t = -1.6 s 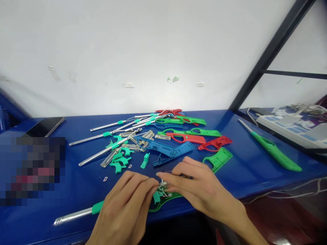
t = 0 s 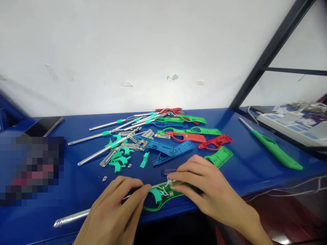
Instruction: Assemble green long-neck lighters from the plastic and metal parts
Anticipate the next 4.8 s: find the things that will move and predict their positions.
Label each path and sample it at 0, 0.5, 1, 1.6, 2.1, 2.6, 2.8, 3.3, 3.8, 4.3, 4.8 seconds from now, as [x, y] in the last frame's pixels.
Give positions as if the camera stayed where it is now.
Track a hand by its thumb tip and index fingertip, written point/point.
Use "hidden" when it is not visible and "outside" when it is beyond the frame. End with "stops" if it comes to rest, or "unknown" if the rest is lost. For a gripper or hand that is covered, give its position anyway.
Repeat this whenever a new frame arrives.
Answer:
left hand: [139, 192]/[152, 187] [144, 198]/[153, 190] [159, 207]/[157, 193] [150, 217]/[156, 209] [150, 214]/[157, 209] [165, 209]/[158, 193] [161, 210]/[154, 195] [149, 208]/[153, 197] [150, 202]/[151, 196] [145, 206]/[154, 203] [150, 209]/[148, 196]
right hand: [173, 188]/[167, 180] [174, 190]/[166, 184] [180, 188]/[167, 187] [186, 197]/[168, 191] [187, 195]/[169, 197] [187, 195]/[169, 197] [187, 195]/[169, 195] [176, 206]/[163, 191] [164, 209]/[155, 193] [164, 210]/[155, 196] [176, 205]/[163, 182]

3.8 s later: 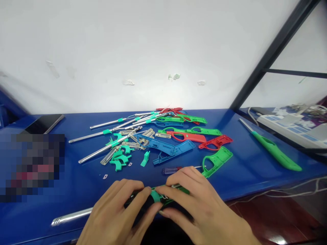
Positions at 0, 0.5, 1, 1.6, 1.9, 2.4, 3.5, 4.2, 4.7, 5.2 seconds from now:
green lighter body with metal neck: [154, 197] [153, 197] [153, 197] [151, 191] [151, 191] [150, 192] [147, 195] stops
green lighter cover shell: [217, 161] [217, 161] [217, 161] [225, 173] [231, 188] [199, 177] [159, 189] stops
left hand: [150, 200]/[152, 195] [145, 204]/[154, 201] [151, 207]/[148, 195] [154, 203]/[148, 186] [149, 196]/[149, 184] [139, 191]/[145, 168] [126, 195]/[142, 184] [128, 195]/[138, 185] [128, 195]/[139, 183] [120, 192]/[141, 183]
right hand: [164, 207]/[156, 192] [164, 209]/[156, 195] [176, 203]/[164, 181] [236, 191]/[229, 170] [248, 198]/[237, 189] [218, 171]/[203, 171] [169, 196]/[161, 179] [166, 196]/[160, 178] stops

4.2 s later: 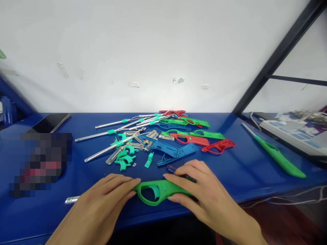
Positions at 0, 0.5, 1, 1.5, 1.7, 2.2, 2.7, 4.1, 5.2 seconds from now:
green lighter cover shell: [165, 189] [165, 189] [165, 189] [165, 188] [165, 187] [203, 159] [157, 166] [147, 182] [156, 178]
left hand: [134, 195]/[143, 185] [134, 195]/[144, 183] [126, 192]/[146, 184] [119, 197]/[144, 181] [132, 196]/[138, 170] [139, 190]/[153, 182] [139, 188]/[154, 184] [156, 211]/[154, 186] [157, 205]/[148, 194]
right hand: [171, 197]/[164, 179] [172, 194]/[165, 179] [172, 196]/[165, 177] [172, 194]/[166, 179] [175, 191]/[169, 175] [190, 173]/[190, 175] [159, 172]/[166, 186] [154, 213]/[163, 196] [164, 212]/[174, 195]

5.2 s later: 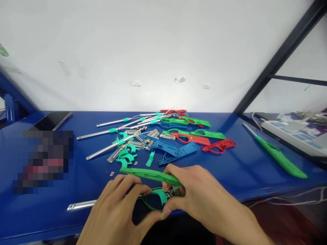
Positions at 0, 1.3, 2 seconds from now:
green lighter cover shell: [157, 176] [181, 178] [169, 195]
left hand: [158, 203]/[150, 192] [156, 211]/[149, 193] [135, 202]/[145, 192]
right hand: [165, 210]/[175, 193] [186, 184]/[179, 176] [173, 210]/[170, 186]

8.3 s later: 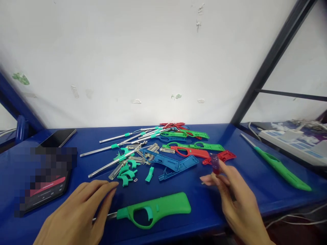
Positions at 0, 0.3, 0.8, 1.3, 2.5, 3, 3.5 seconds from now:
green lighter body with metal neck: [144, 212] [144, 212] [144, 212] [144, 212] [144, 212] [151, 205] [162, 213]
green lighter cover shell: [156, 208] [156, 208] [156, 208] [156, 208] [156, 208] [170, 200] [173, 206]
purple-handled screwdriver: [214, 169] [222, 168] [221, 169] [222, 169] [246, 188] [237, 188] [203, 207]
left hand: [114, 190]/[119, 180] [130, 169]/[138, 169] [143, 170]/[140, 163] [136, 160]/[140, 162] [161, 186]/[159, 194] [159, 197]/[168, 201] [173, 205]/[179, 213]
right hand: [215, 178]/[211, 159] [219, 176]/[220, 161] [220, 177]/[218, 162] [223, 175]/[223, 160] [240, 181]/[251, 164] [216, 187]/[210, 177] [194, 204]/[185, 198]

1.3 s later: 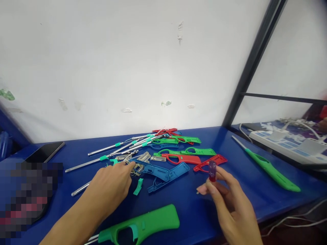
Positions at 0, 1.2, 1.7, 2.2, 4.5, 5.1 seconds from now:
green lighter body with metal neck: [131, 230] [131, 230] [139, 223] [149, 233] [152, 223] [152, 223]
green lighter cover shell: [143, 224] [143, 224] [160, 216] [161, 223] [164, 214] [164, 214]
purple-handled screwdriver: [211, 177] [231, 198] [225, 198] [193, 222] [214, 214] [215, 212]
left hand: [126, 173]/[130, 174] [147, 201]/[146, 210] [148, 213]/[158, 217] [160, 222]/[167, 230] [163, 203]/[165, 211] [165, 205]/[167, 212]
right hand: [212, 184]/[211, 168] [224, 191]/[235, 171] [204, 198]/[200, 186] [184, 219]/[174, 212] [236, 223]/[221, 217] [234, 214]/[221, 213]

